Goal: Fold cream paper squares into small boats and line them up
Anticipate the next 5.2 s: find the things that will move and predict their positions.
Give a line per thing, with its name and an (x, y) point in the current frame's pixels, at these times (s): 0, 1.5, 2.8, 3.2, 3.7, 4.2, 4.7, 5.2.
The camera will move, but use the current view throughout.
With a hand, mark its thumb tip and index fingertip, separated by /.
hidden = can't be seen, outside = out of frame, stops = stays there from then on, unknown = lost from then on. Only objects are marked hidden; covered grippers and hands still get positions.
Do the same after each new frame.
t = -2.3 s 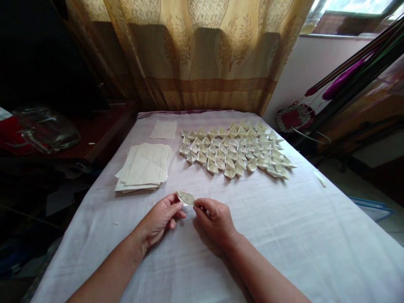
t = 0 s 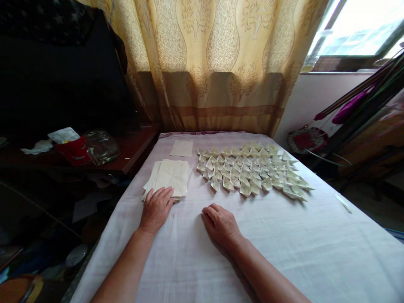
cream paper square: (170, 178) (209, 213) (216, 218) (217, 220) (212, 219) (212, 223) stops
left hand: (173, 199)/(176, 191) (198, 229)/(199, 228) (210, 235)/(208, 202) (204, 233)/(205, 201) (205, 228)/(209, 206) (213, 241)/(219, 229) stops
right hand: (205, 214)/(203, 216) (231, 222)/(229, 230) (233, 218)/(230, 223) (229, 231)/(232, 241) (229, 226)/(224, 209) (227, 230)/(223, 231) (227, 228)/(223, 227) (226, 226)/(222, 226)

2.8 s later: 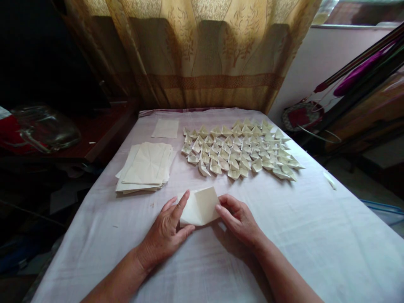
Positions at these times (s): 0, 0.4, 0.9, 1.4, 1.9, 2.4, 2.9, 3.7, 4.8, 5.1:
left hand: (192, 225)/(188, 192) (185, 224)/(185, 191) (187, 218)/(191, 195) (195, 231)/(203, 217) (195, 231)/(201, 217) (194, 230)/(200, 216) (194, 231)/(200, 215) (192, 220)/(199, 218) (191, 228)/(197, 215) (202, 221)/(197, 216)
right hand: (217, 206)/(215, 210) (213, 220)/(215, 230) (214, 213)/(209, 196) (211, 217)/(207, 218) (212, 215)/(207, 214) (211, 213)/(206, 214) (210, 212)/(206, 213) (209, 213)/(206, 212) (214, 216)/(217, 209) (214, 216)/(216, 209)

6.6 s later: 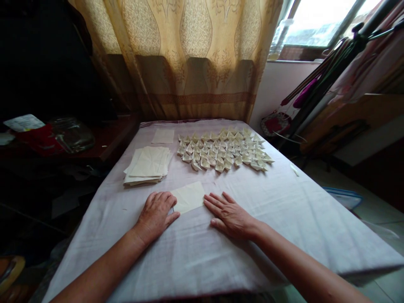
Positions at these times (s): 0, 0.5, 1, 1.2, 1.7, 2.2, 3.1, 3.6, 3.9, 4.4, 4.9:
cream paper square: (188, 198) (189, 195) (191, 192) (201, 201) (198, 207) (194, 197) stops
left hand: (175, 212)/(175, 206) (196, 211)/(195, 209) unknown
right hand: (209, 222)/(201, 202) (211, 216)/(204, 201) (213, 207)/(205, 191) (214, 206)/(205, 190) (213, 212)/(201, 206) (204, 200)/(206, 205) (206, 200)/(201, 188) (203, 201)/(198, 194) (203, 202)/(198, 193) (197, 206)/(198, 193) (210, 201)/(205, 192)

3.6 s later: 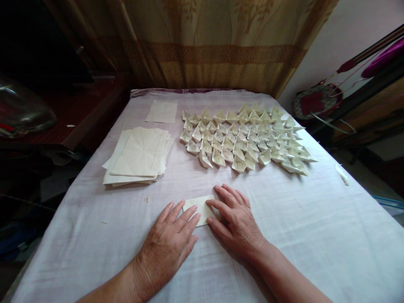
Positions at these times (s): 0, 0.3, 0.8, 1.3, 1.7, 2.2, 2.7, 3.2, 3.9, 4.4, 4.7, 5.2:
cream paper square: (199, 210) (199, 211) (201, 210) (202, 210) (200, 210) (199, 209) (199, 211) (197, 208) (202, 203) (199, 226) (200, 224) (200, 223)
left hand: (195, 234)/(201, 219) (197, 234)/(201, 218) (198, 235)/(201, 217) (199, 243)/(206, 223) (189, 247)/(197, 227) (182, 238)/(188, 226) (189, 223)/(186, 222) (184, 221)/(188, 214) (190, 220)/(190, 206) (190, 238)/(192, 237) (192, 226)/(196, 210) (193, 223)/(195, 212)
right hand: (213, 216)/(207, 203) (212, 215)/(206, 202) (203, 221)/(206, 202) (222, 214)/(215, 200) (221, 213)/(215, 199) (220, 211)/(215, 200) (209, 230)/(200, 224) (199, 223)/(199, 224) (197, 220)/(198, 223) (209, 243)/(211, 245) (212, 230)/(210, 231) (212, 225)/(211, 229)

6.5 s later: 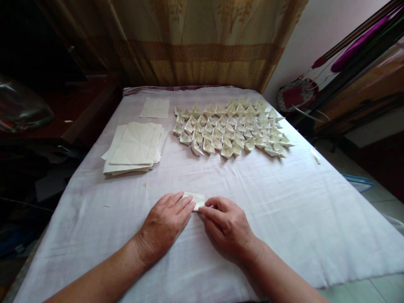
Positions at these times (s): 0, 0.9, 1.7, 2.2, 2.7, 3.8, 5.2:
cream paper square: (195, 201) (195, 203) (194, 203) (193, 202) (195, 198) (197, 189) (197, 186)
left hand: (190, 213)/(196, 205) (191, 215)/(197, 205) (186, 234)/(192, 213) (180, 228)/(184, 211) (193, 209)/(192, 187) (187, 199)/(193, 198) (189, 200)/(197, 196)
right hand: (207, 213)/(197, 211) (208, 220)/(198, 213) (208, 222)/(198, 216) (208, 221)/(199, 216) (213, 217)/(203, 208) (203, 199)/(201, 204) (204, 194)/(204, 198)

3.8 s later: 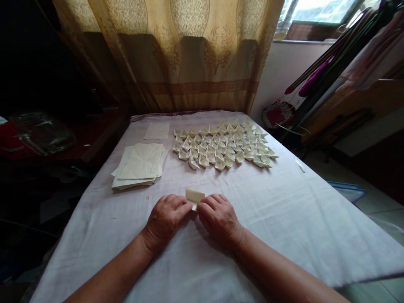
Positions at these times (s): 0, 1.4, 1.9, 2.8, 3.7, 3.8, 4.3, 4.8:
left hand: (186, 207)/(191, 206) (188, 208)/(195, 205) (190, 208)/(195, 204) (191, 208)/(194, 204) (190, 208)/(195, 205) (190, 211)/(195, 205) (178, 224)/(185, 213) (194, 214)/(191, 213)

